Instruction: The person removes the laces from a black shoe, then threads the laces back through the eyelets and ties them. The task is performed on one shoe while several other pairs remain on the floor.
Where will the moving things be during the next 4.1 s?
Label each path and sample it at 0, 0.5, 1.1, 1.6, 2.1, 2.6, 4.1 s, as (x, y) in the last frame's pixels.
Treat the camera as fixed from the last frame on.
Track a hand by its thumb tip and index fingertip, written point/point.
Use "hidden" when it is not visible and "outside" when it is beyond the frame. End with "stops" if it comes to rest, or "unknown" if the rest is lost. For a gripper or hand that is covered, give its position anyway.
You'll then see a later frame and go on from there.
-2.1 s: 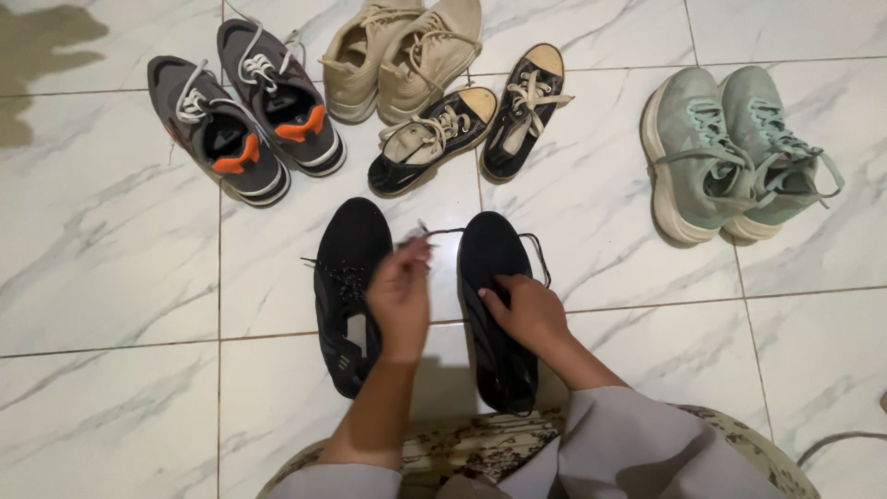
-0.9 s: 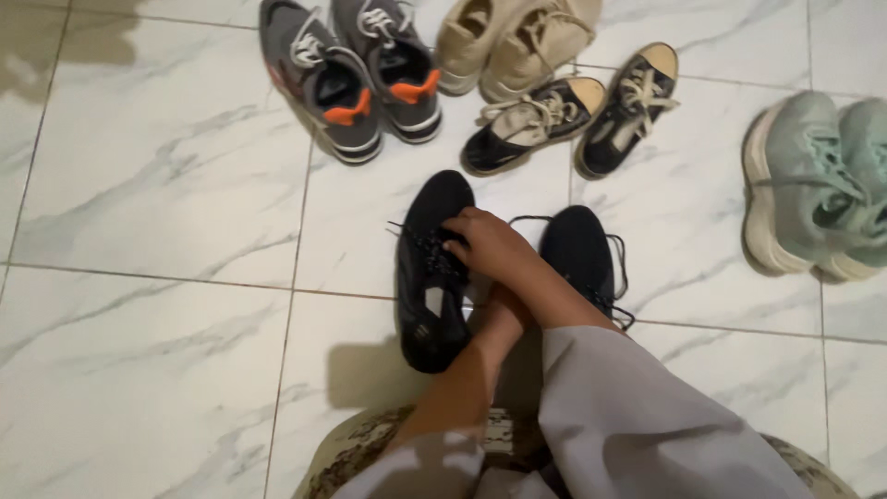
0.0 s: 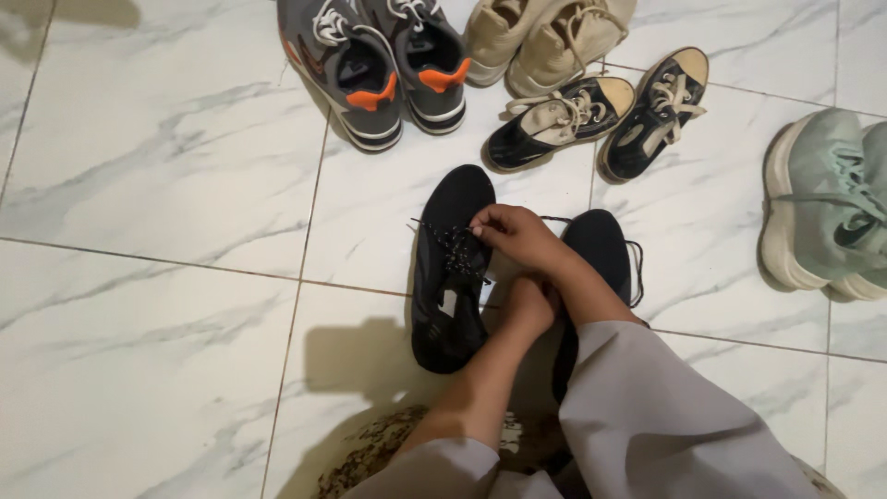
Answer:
black sneaker: (596, 288) (596, 288) (596, 288) (604, 319) (591, 319) (595, 317) (582, 317)
black speckled shoelace: (636, 277) (559, 281) (582, 294) (558, 246) (576, 276) (582, 281) (577, 285)
left hand: (551, 284)/(550, 280) (535, 289)/(539, 283) (531, 282)/(534, 276) (544, 260)/(548, 248) (565, 283)/(565, 268) (565, 288)/(571, 272) (556, 286)/(560, 267)
right hand: (475, 232)/(473, 230) (692, 307)/(686, 296) (633, 317)/(628, 308) (584, 303)/(589, 289) (583, 310)/(587, 297) (571, 313)/(577, 300) (576, 347)/(592, 336)

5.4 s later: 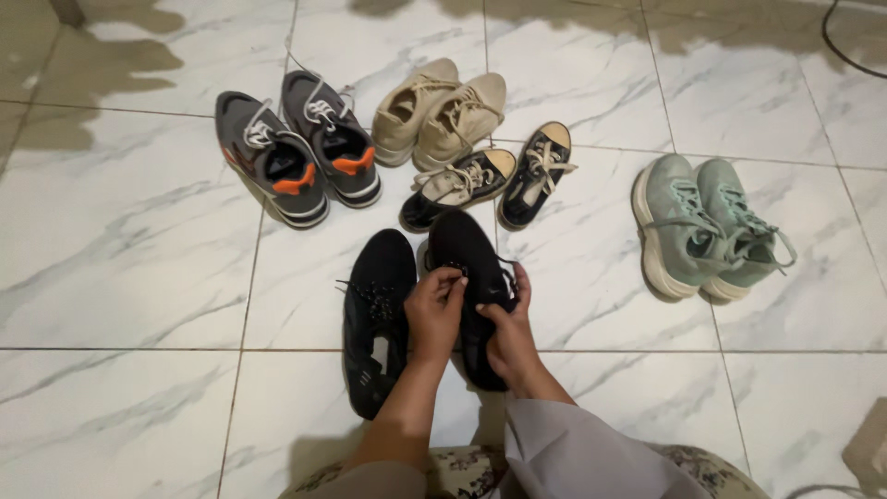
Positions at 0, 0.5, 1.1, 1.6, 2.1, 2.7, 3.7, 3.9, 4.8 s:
black sneaker: (475, 295) (468, 274) (464, 276) (464, 278) (464, 278) (472, 277) (479, 277) (479, 275) (505, 311)
black speckled shoelace: (473, 272) (464, 267) (462, 269) (460, 269) (457, 266) (462, 271) (466, 271) (468, 271) (484, 295)
left hand: (462, 280)/(456, 273) (456, 275)/(450, 272) (455, 277)/(444, 275) (450, 275)/(443, 273) (444, 278)/(440, 274) (454, 280)/(452, 278) (457, 280)/(467, 276) (462, 279)/(465, 278) (483, 299)/(482, 299)
right hand: (482, 310)/(514, 265) (479, 305)/(511, 248) (484, 308)/(510, 253) (488, 310)/(514, 254) (485, 319)/(514, 262) (490, 297)/(521, 261) (475, 302)/(518, 264) (474, 301)/(517, 262) (505, 315)/(502, 304)

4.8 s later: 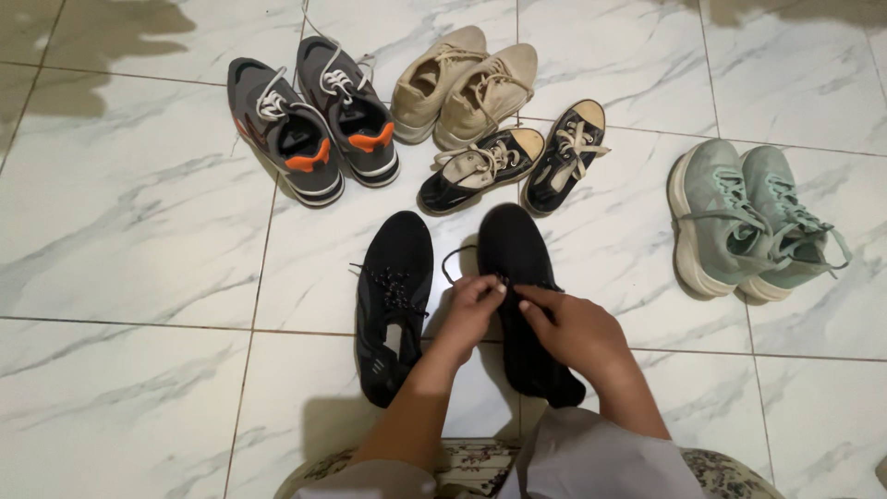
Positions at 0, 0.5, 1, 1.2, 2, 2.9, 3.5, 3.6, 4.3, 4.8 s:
black sneaker: (525, 302) (527, 324) (527, 330) (525, 326) (517, 325) (515, 327) stops
black speckled shoelace: (503, 283) (506, 295) (513, 300) (515, 298) (507, 302) stops
left hand: (501, 287)/(500, 286) (502, 304)/(503, 307) (514, 316)/(501, 309) (503, 312)/(495, 310) (496, 305)/(498, 295) (497, 315)/(486, 308) (495, 305)/(476, 295) stops
right hand: (526, 307)/(523, 294) (519, 309)/(520, 299) (530, 309)/(532, 305) (538, 309)/(542, 303) (531, 313)/(519, 300) (514, 310)/(511, 310) (515, 310)/(512, 309) (515, 313)/(516, 312) (519, 305)/(515, 305) (506, 308)/(506, 307)

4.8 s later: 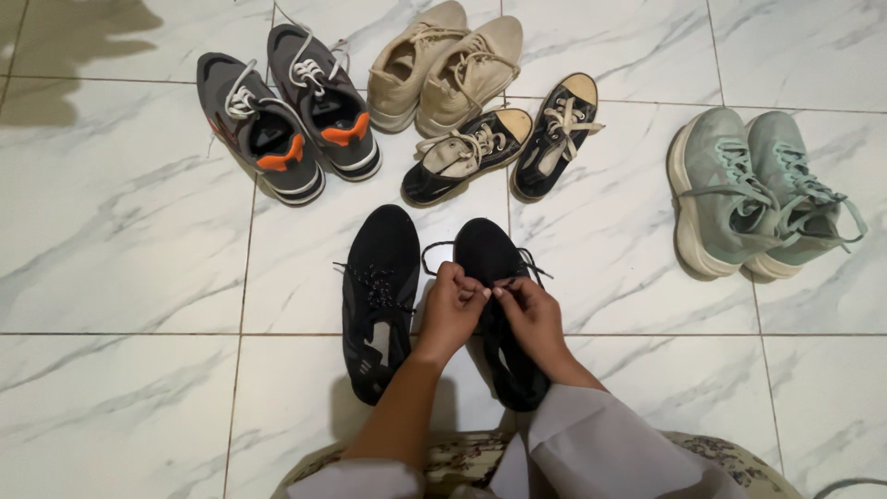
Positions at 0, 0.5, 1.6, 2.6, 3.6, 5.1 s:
black speckled shoelace: (493, 286) (493, 285) (485, 266) (482, 272) (531, 278) (593, 296)
left hand: (487, 290)/(465, 282) (486, 289)/(465, 282) (481, 277)/(475, 251) (439, 250)/(445, 235) (508, 279)/(510, 249) (559, 398)/(544, 376)
right hand: (499, 291)/(499, 289) (506, 292)/(504, 291) (509, 304)/(512, 285) (529, 279)/(523, 279) (561, 275)/(563, 259) (663, 176)/(652, 151)

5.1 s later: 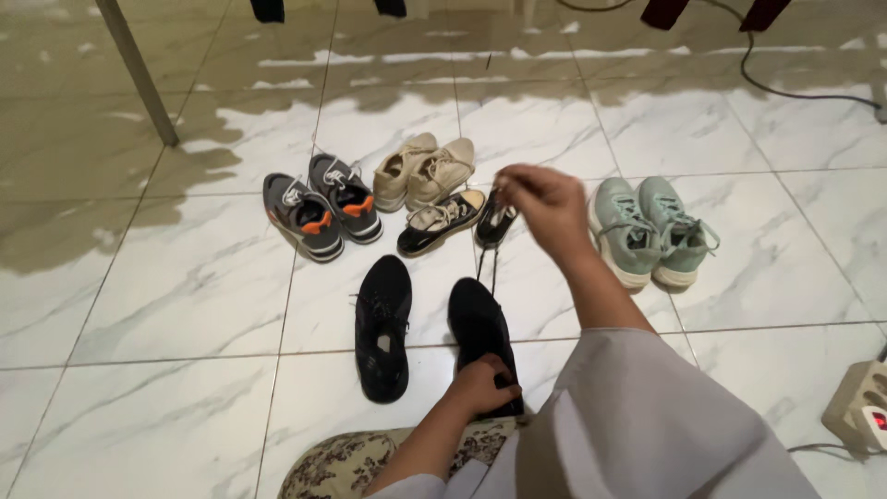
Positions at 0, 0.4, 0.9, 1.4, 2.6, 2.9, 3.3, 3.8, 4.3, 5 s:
black sneaker: (484, 344) (484, 364) (487, 356) (497, 338) (474, 321) (466, 308) (463, 309) (465, 308) stops
black speckled shoelace: (489, 259) (508, 276) (496, 305) (518, 302) (500, 280) (492, 270) (509, 289) (517, 287) (527, 335) (482, 355)
left hand: (515, 391)/(506, 379) (436, 308)/(439, 329) (453, 324)/(453, 327) (460, 296)/(460, 299) (464, 279)/(461, 268) (489, 320)/(443, 302) (487, 321)/(432, 305) (487, 319)/(429, 305) (485, 318)/(442, 296) (465, 309)/(455, 319)
right hand: (505, 187)/(501, 179) (536, 261)/(533, 253) (508, 299)/(504, 299) (540, 272)/(538, 273) (528, 274)/(521, 270) (518, 281)/(513, 270) (547, 310)/(545, 289) (583, 316)/(583, 296) (615, 410)/(607, 410) (491, 376)/(477, 376)

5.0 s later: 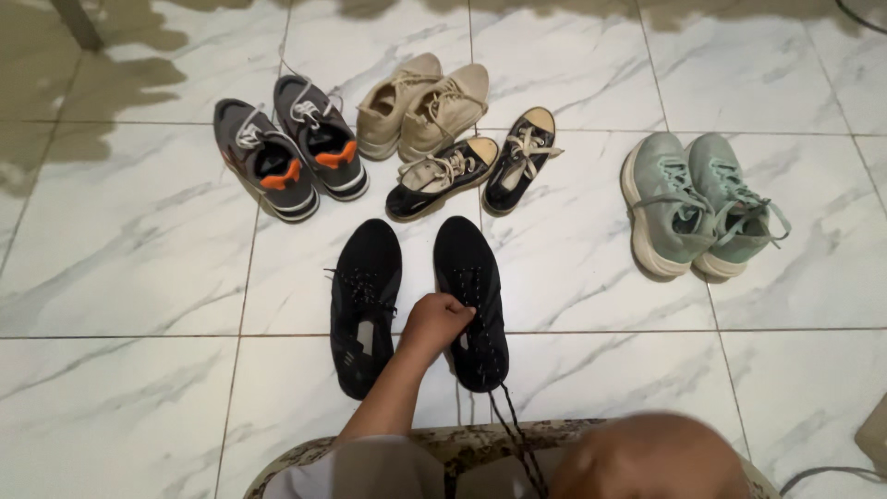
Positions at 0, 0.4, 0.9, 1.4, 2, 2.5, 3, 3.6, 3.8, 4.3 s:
black sneaker: (473, 304) (457, 294) (456, 299) (457, 301) (466, 304) (464, 303) (460, 297) stops
black speckled shoelace: (499, 388) (485, 304) (477, 293) (481, 290) (485, 296) (496, 300) (485, 291) (477, 291) stops
left hand: (474, 312)/(462, 321) (483, 309)/(474, 315) (478, 325)/(476, 329) (468, 326)/(434, 304) (467, 333)/(458, 291) (443, 319)/(450, 285) (437, 321)/(438, 282) (432, 319)/(442, 283) (435, 324)/(443, 289) (431, 320)/(444, 290)
right hand: (519, 453)/(499, 445) (492, 297)/(490, 293) (478, 300)/(482, 278) (471, 303)/(473, 282) (479, 307)/(479, 295) (507, 287)/(505, 288) (484, 297)/(490, 297) (471, 310)/(472, 301) (459, 334)/(471, 309) (470, 326)/(477, 317)

